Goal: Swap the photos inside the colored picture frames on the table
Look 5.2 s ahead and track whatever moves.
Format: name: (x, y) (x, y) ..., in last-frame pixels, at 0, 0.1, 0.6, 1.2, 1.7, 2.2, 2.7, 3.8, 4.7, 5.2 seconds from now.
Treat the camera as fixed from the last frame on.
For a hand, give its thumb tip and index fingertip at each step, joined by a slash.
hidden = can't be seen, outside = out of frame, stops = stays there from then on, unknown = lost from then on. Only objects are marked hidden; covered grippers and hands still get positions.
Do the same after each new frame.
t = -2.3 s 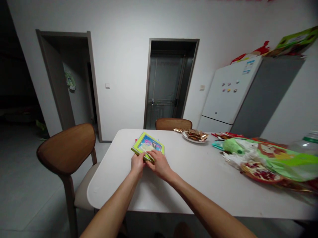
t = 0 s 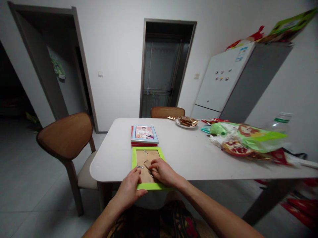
lime green picture frame: (150, 168) (150, 168) (151, 168) (149, 168) (150, 169) (150, 166) (155, 171) (155, 163) (157, 169) (155, 170)
brown backing board with stand (green frame's): (150, 167) (150, 168) (150, 167) (148, 168) (149, 168) (149, 166) (141, 157) (112, 166) stops
photo of woman in yellow dress: hidden hidden hidden hidden hidden hidden hidden (152, 159) (133, 167) (132, 165)
left hand: (144, 193)/(142, 185) (144, 193)/(142, 185) (145, 193)/(143, 183) (144, 192)/(143, 181) (144, 192)/(144, 178) (144, 191)/(143, 183) (132, 161)/(130, 154) (159, 173)/(158, 157) (120, 175)/(120, 169) (133, 178)/(140, 168)
right hand: (153, 170)/(148, 170) (152, 173)/(147, 173) (139, 165)/(139, 166) (143, 154)/(144, 157) (145, 152)/(146, 153) (149, 169)/(149, 164) (142, 157)/(142, 154) (162, 154)/(165, 142) (169, 162)/(169, 157) (156, 162)/(153, 156)

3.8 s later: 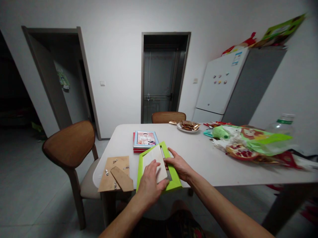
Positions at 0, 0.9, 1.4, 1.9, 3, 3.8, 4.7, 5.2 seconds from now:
lime green picture frame: (158, 169) (160, 176) (157, 176) (157, 176) (157, 176) (157, 176) (157, 176) (153, 173)
brown backing board with stand (green frame's): (116, 174) (116, 174) (116, 174) (116, 174) (116, 174) (116, 174) (147, 168) (154, 172)
photo of woman in yellow dress: (155, 165) (136, 174) (135, 172) (149, 159) (160, 172) (155, 174) hidden hidden
left hand: (162, 180)/(160, 164) (123, 182)/(123, 176) (136, 186)/(143, 175) (138, 163)/(137, 158) (153, 192)/(152, 179) (137, 195)/(139, 177) (145, 187)/(144, 174) (155, 193)/(152, 183)
right hand: (164, 160)/(167, 148) (172, 168)/(172, 163) (159, 168)/(156, 162) (159, 159)/(156, 157) (166, 162)/(163, 161) (156, 165)/(157, 157) (162, 177)/(156, 170) (167, 182)/(162, 175)

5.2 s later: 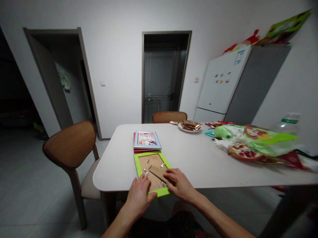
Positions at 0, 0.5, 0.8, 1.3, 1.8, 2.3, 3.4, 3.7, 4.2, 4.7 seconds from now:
left hand: (155, 194)/(153, 184) (156, 201)/(153, 190) (155, 199)/(153, 187) (152, 197)/(151, 179) (150, 197)/(149, 178) (149, 198)/(150, 185) (148, 197)/(148, 183) (148, 198)/(148, 183) (148, 200)/(148, 182) (143, 190)/(144, 178)
right hand: (168, 182)/(163, 176) (165, 168)/(165, 168) (164, 170)/(165, 171) (164, 188)/(158, 184) (158, 184)/(154, 184) (155, 185)/(152, 189) (144, 170)/(144, 175) (143, 169)/(143, 172) (145, 158)/(147, 159) (146, 154)/(148, 154)

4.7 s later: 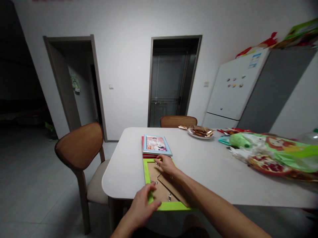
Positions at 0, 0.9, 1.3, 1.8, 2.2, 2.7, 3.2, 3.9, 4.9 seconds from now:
lime green picture frame: (165, 184) (167, 183) (167, 183) (167, 183) (167, 183) (166, 183) (161, 172) (202, 170) (209, 160)
brown backing board with stand (green frame's): (163, 182) (167, 182) (167, 182) (167, 182) (167, 182) (166, 182) (159, 172) hidden hidden
photo of woman in yellow dress: hidden hidden hidden hidden hidden hidden hidden (200, 168) (208, 158)
left hand: (156, 200)/(156, 187) (135, 182)/(138, 179) (138, 180)/(138, 183) (138, 176)/(135, 181) (138, 178)/(135, 181) (164, 217)/(161, 190) (170, 197)/(163, 172) (200, 184)/(186, 166) (184, 159)/(178, 153)
right hand: (156, 160)/(157, 160) (186, 171)/(183, 172) (187, 172)/(183, 173) (187, 173)/(183, 175) (187, 173)/(183, 175) (183, 183)/(180, 172) (172, 172)/(164, 164) (221, 176)/(213, 171) (194, 151)/(192, 148)

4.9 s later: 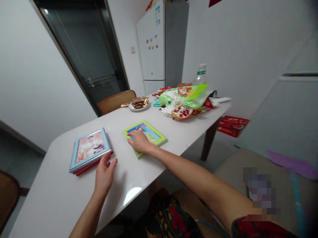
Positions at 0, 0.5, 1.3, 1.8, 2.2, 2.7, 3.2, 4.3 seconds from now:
light blue picture frame: (90, 148) (88, 155) (110, 201) (110, 197) (110, 197) (111, 195) (105, 185) (105, 186)
brown backing board with stand (blue frame's): hidden hidden (82, 213) (86, 204) (85, 203) (86, 202) (84, 193) (79, 193)
pink portrait photo with cream paper back: (90, 147) (89, 153) hidden hidden hidden hidden hidden hidden
left hand: (117, 158)/(112, 152) (85, 169)/(87, 164) (110, 237)/(115, 215) (105, 227)/(99, 203) (89, 214)/(83, 196) (83, 214)/(81, 196) (82, 203)/(79, 185) (82, 203)/(79, 186)
right hand: (128, 139)/(127, 136) (93, 170)/(92, 167) (112, 178)/(108, 172) (118, 181)/(113, 173) (115, 176)/(113, 175) (116, 175)/(112, 175) (111, 165)/(111, 167) (99, 196)/(88, 193)

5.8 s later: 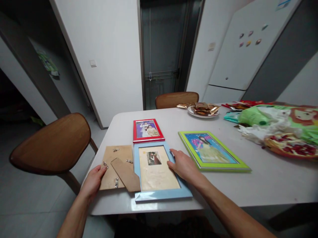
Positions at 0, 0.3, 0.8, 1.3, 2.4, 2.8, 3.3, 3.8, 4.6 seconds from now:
light blue picture frame: (160, 171) (163, 171) (162, 165) (162, 170) stops
brown backing board with stand (blue frame's): (118, 168) (120, 171) (111, 173) stops
pink portrait photo with cream paper back: (158, 169) (161, 169) (155, 158) (134, 167) (136, 169) (130, 155) (165, 167) (161, 168) (159, 168)
left hand: (110, 167)/(111, 169) (110, 166)/(105, 160) (172, 168)/(167, 145) (122, 169)/(123, 155) (149, 190)/(145, 167) (129, 167)/(130, 156) (142, 176)/(138, 162) (155, 189)/(151, 174) (159, 189)/(155, 176)
right hand: (170, 161)/(170, 152) (174, 158)/(172, 147) (166, 151)/(168, 135) (173, 156)/(171, 146) (149, 164)/(146, 152) (147, 154)/(145, 148) (171, 155)/(164, 149) (164, 157)/(166, 155) (164, 182)/(159, 167)

